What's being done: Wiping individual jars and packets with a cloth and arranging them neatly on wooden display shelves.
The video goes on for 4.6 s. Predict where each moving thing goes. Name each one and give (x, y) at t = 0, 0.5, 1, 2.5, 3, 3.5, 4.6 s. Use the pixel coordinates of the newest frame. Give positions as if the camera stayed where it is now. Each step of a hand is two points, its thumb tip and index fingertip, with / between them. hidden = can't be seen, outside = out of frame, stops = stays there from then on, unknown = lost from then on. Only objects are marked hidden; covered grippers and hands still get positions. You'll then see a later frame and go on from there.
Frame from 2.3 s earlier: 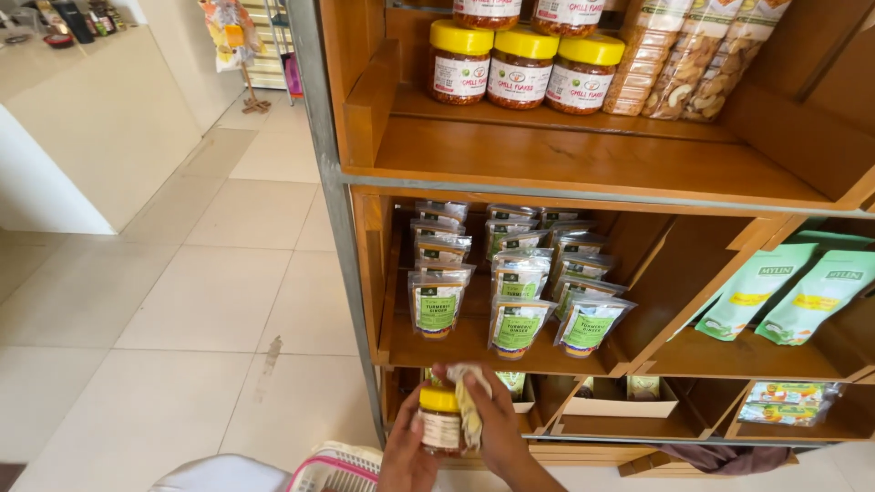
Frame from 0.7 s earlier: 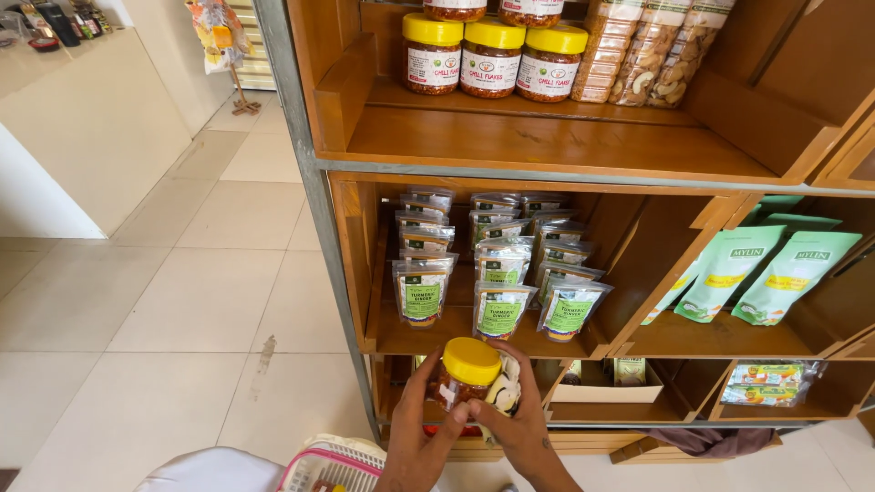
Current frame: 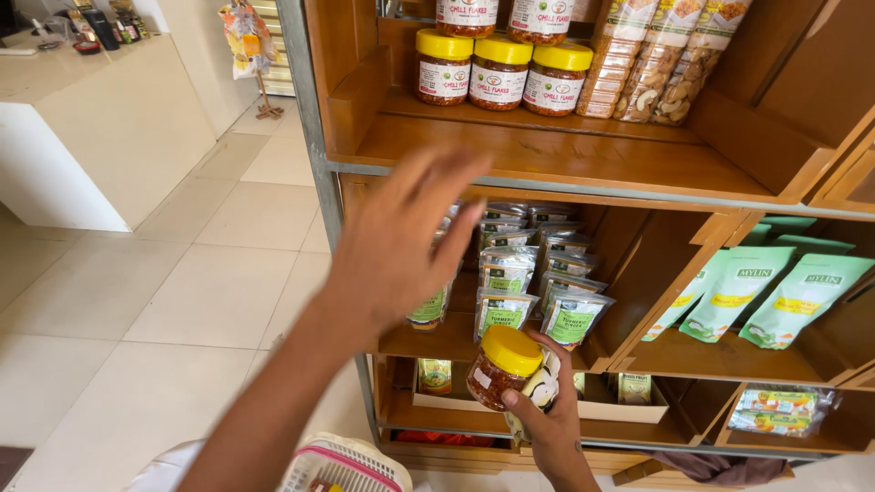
yellow and white patterned cloth: (539, 394) (544, 396) (539, 395) hidden (496, 276) (457, 311) outside
yellow-lidded chili flakes jar: (503, 368) (507, 376) (500, 377) hidden outside outside hidden
left hand: (478, 209)/(482, 160) (475, 62)/outside (451, 74)/outside (453, 161)/(437, 49) (485, 311)/(466, 272) (436, 314)/(440, 290) outside

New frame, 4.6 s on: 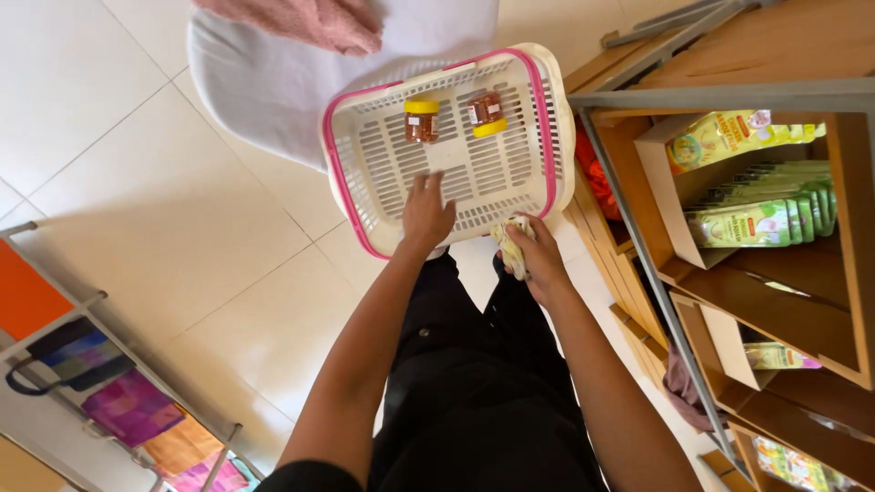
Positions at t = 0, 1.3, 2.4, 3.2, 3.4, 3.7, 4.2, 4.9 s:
yellow and white patterned cloth: (513, 246) (683, 391) outside outside outside outside outside hidden
yellow-lidded chili flakes jar: (487, 115) (652, 368) outside outside outside outside outside hidden
left hand: (453, 203)/(442, 173) (674, 463)/(701, 382) outside outside outside outside outside unknown
right hand: (510, 227)/(509, 220) (697, 389)/(698, 354) outside outside outside outside outside unknown

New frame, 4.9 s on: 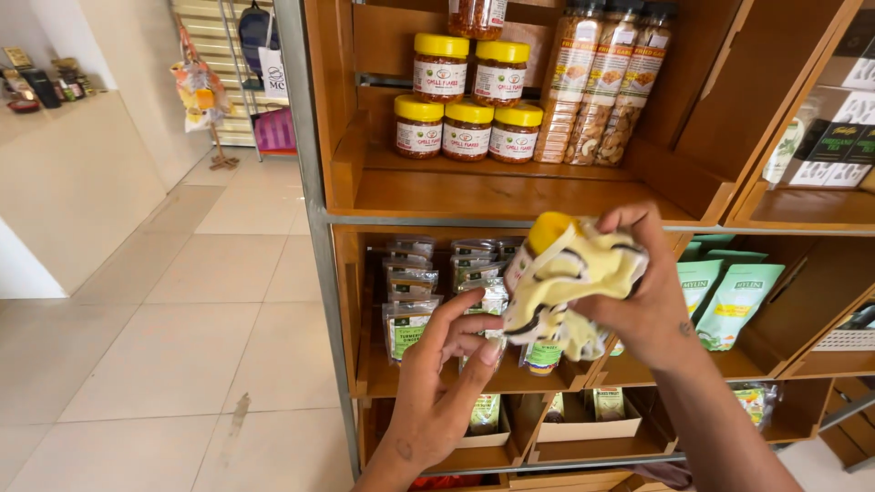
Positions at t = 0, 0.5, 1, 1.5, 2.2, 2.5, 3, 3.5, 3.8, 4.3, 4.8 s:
yellow and white patterned cloth: (574, 284) (532, 186) (449, 162) (551, 132) (582, 171) (572, 179) (568, 239) outside outside outside outside
yellow-lidded chili flakes jar: (541, 256) (500, 149) (445, 148) (429, 136) (488, 145) (487, 142) (476, 144) hidden hidden hidden hidden
left hand: (498, 349)/(484, 291) (474, 250)/(452, 200) (469, 237)/(460, 200) (449, 178)/(445, 135) (503, 168)/(479, 109) (496, 166)/(472, 106) (494, 197)/(466, 148) outside outside outside outside
right hand: (573, 302)/(604, 232) (531, 189)/(565, 125) (442, 157)/(461, 112) (543, 107)/(559, 82) (580, 146)/(596, 123) (570, 159)/(590, 146) (559, 218)/(574, 208) outside outside outside outside

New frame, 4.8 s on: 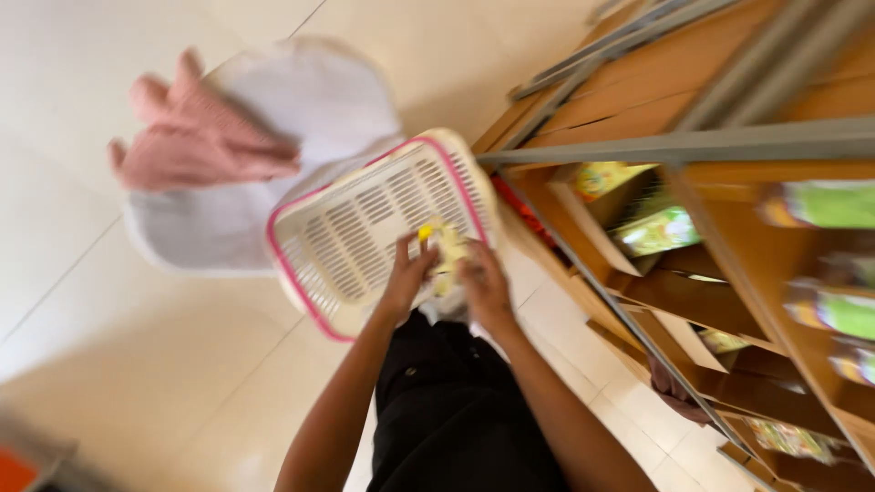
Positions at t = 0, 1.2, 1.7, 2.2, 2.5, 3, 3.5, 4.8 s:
yellow and white patterned cloth: (448, 262) (824, 460) (815, 412) (846, 487) (812, 406) (762, 373) (720, 374) (702, 416)
yellow-lidded chili flakes jar: (431, 246) (769, 457) (760, 444) (804, 484) (788, 449) (739, 400) (706, 402) (681, 446)
left hand: (426, 251)/(417, 234) (715, 375)/(737, 328) (703, 386)/(751, 368) (758, 423)/(772, 353) (770, 423)/(781, 359) (714, 361)/(737, 336) (686, 353)/(703, 319) (659, 378)/(675, 366)
right hand: (458, 265)/(463, 243) outside/(868, 407) (863, 423)/(830, 374) outside (853, 420)/(814, 361) (791, 383)/(767, 337) (717, 398)/(723, 341) (702, 409)/(733, 391)

